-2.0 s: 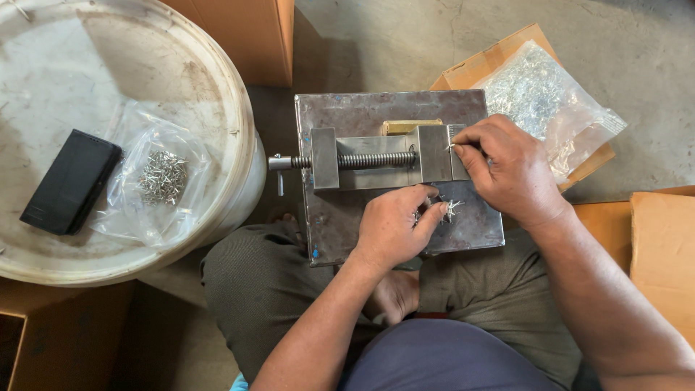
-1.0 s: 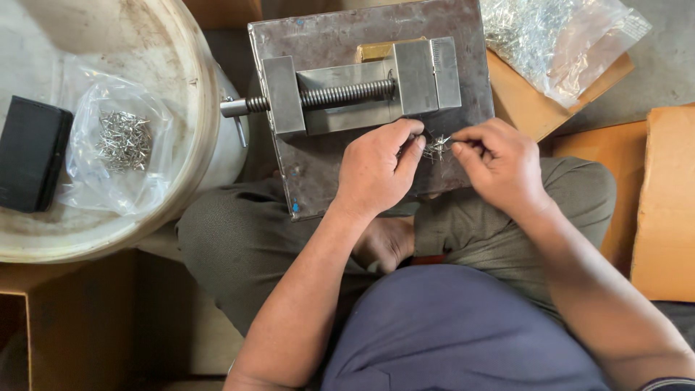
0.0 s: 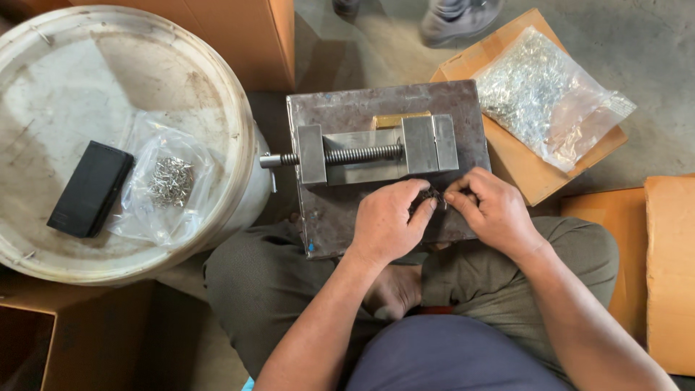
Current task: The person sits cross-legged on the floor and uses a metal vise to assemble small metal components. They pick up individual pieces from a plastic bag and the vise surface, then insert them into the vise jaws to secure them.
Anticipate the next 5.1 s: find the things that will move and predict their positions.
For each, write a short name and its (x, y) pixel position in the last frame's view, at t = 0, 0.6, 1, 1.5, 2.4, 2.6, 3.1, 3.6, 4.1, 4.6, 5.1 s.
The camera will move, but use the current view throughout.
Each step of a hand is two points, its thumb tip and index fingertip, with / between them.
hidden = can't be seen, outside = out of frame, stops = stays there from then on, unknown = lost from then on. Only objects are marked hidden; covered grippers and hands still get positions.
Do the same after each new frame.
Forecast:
bent metal pin: hidden (448, 189) (437, 193) (433, 198) (441, 142) hidden hidden hidden hidden hidden hidden
bent metal pin: hidden hidden hidden hidden hidden hidden (447, 202) (445, 204) (442, 206) (444, 198) (448, 145)
left hand: (434, 200)/(428, 185) (436, 204)/(424, 188) (434, 202)/(426, 202) (431, 206)/(426, 204) (436, 202)/(429, 189) (431, 196)/(426, 188) (424, 193)/(422, 182) (437, 206)/(433, 190) (438, 216)/(434, 210) (442, 206)/(433, 199) (441, 208)/(433, 194)
right hand: (451, 194)/(455, 191) (452, 182)/(455, 184) (445, 191)/(443, 190) (442, 200)/(440, 195) (452, 144)/(451, 135) (469, 146)/(470, 140) (459, 201)/(457, 192) (457, 209)/(458, 207) (449, 208)/(445, 208) (454, 201)/(454, 194) (456, 145)/(460, 141)

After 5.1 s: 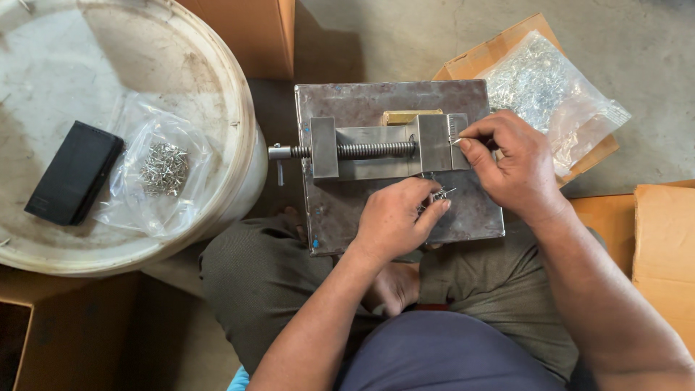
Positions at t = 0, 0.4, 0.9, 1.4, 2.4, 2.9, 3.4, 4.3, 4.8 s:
bent metal pin: hidden hidden hidden hidden hidden hidden (443, 191) (446, 205) (439, 187)
left hand: (445, 205)/(437, 190) (446, 204)/(436, 188) (446, 205)/(438, 190) (447, 204)/(438, 189) (425, 190)/(422, 181) (426, 191)/(422, 183) (431, 193)/(425, 180) (442, 209)/(435, 207) (436, 197)/(438, 192)
right hand: (463, 141)/(467, 137) (461, 139)/(466, 134) (461, 137)/(466, 132) (459, 143)/(463, 136) (454, 200)/(453, 190) (442, 194)/(449, 191) (451, 186)/(456, 185) (453, 207)/(449, 202) (448, 189)/(450, 183)

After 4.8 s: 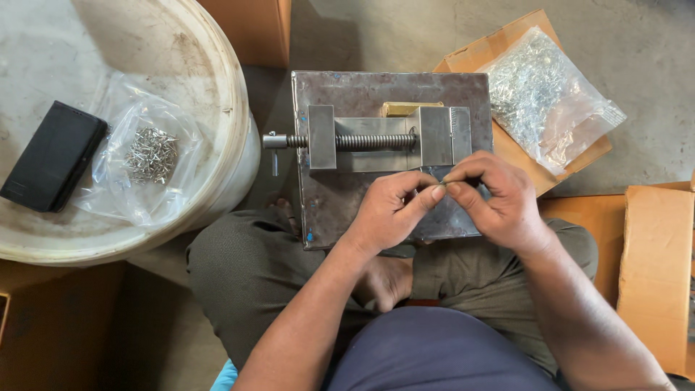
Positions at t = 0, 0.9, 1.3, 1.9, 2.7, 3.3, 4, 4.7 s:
bent metal pin: (444, 184) (455, 138) (455, 134) (456, 133) hidden hidden hidden hidden
left hand: (440, 193)/(442, 189) (443, 194)/(438, 181) (447, 196)/(439, 182) (447, 199)/(439, 184) (429, 183)/(425, 179) (434, 194)/(428, 184) (432, 215)/(418, 204) (422, 215)/(418, 210)
right hand: (453, 186)/(455, 180) (463, 137)/(469, 133) (462, 134)/(468, 130) (462, 133)/(469, 130) (475, 158)/(478, 148) (441, 191)/(450, 187) (427, 211)/(424, 201) (415, 223)/(428, 213)

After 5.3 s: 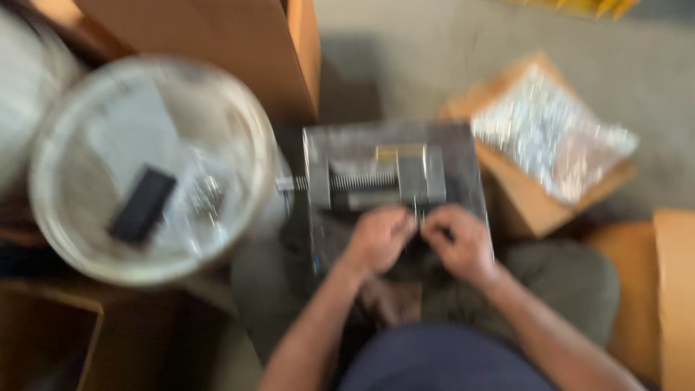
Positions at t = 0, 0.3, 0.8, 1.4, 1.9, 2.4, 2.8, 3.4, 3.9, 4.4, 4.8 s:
small pile of metal pins: (416, 216) (416, 216) (416, 216) (416, 216) (416, 216) (416, 216) (416, 216) (416, 216) (416, 216) (416, 216) (401, 216)
bent metal pin: (419, 223) (444, 193) (431, 180) hidden hidden hidden hidden hidden hidden hidden hidden
bent metal pin: hidden hidden hidden hidden (438, 208) (439, 216) (427, 221) (430, 182) (431, 182) (429, 182) hidden
left hand: (416, 225)/(404, 230) (417, 220)/(413, 216) (416, 214)/(414, 210) (414, 213)/(410, 208) (413, 213)/(409, 206) (420, 223)/(418, 201) (423, 227)/(419, 220) (412, 215)/(409, 206) (410, 212)/(407, 206) (408, 209)/(406, 204) (379, 195)/(381, 198)
right hand: (426, 232)/(430, 226) (448, 193)/(453, 188) (442, 184)/(439, 177) (435, 213)/(440, 209) (448, 212)/(444, 203) (445, 215)/(443, 217) (435, 223)/(434, 218) (440, 180)/(441, 175) (441, 180)/(439, 175) (439, 185)/(436, 177) (411, 246)/(404, 235)

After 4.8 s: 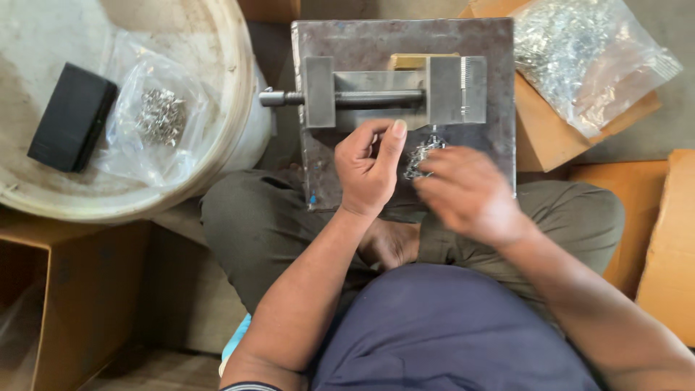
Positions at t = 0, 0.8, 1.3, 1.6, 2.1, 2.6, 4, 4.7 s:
steel vise: (387, 97) (387, 97) (387, 97) (390, 91) (372, 88) (357, 96) stops
small pile of metal pins: (424, 156) (461, 152) (464, 140) stops
left hand: (401, 128)/(400, 131) (409, 137)/(401, 143) (402, 139)/(391, 144) (242, 105)/(222, 95) (260, 87)/(282, 82) (257, 91)/(250, 80) (305, 188)/(294, 158) (412, 191)/(408, 195)
right hand: (430, 193)/(425, 181) (467, 167)/(464, 154) (474, 156)/(499, 118) (447, 138)/(476, 51) (430, 135)/(445, 65) (417, 140)/(429, 65) (477, 124)/(481, 119) (460, 175)/(461, 168)

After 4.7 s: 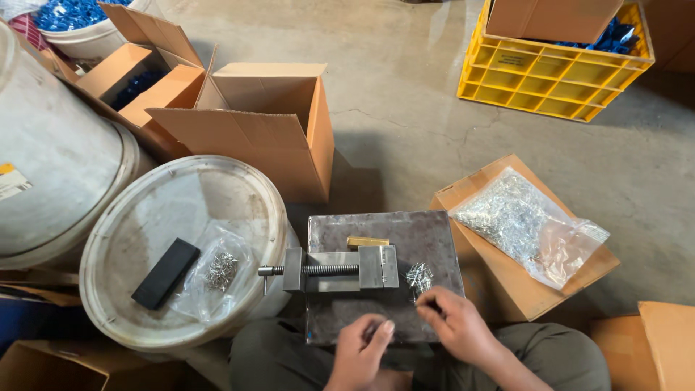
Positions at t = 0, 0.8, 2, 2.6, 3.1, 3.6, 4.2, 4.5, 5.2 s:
bent metal pin: (416, 301) (387, 269) hidden hidden hidden hidden hidden hidden hidden
bent metal pin: hidden hidden hidden (413, 269) (417, 276) (403, 279) (407, 283) (408, 284) (381, 249)
left hand: (388, 327)/(389, 331) (376, 266)/(388, 279) (388, 282)/(391, 283) (393, 285)/(395, 287) (399, 283)/(398, 271) (402, 282)/(401, 272) (406, 291)/(406, 288) (406, 293)/(408, 292) (400, 289)/(405, 291)
right hand: (422, 311)/(423, 306) (394, 271)/(392, 264) (432, 249)/(430, 242) (421, 273)/(420, 265) (422, 277)/(422, 273) (417, 275)/(416, 279) (414, 285)/(412, 275) (413, 279)/(412, 275) (387, 247)/(387, 244)

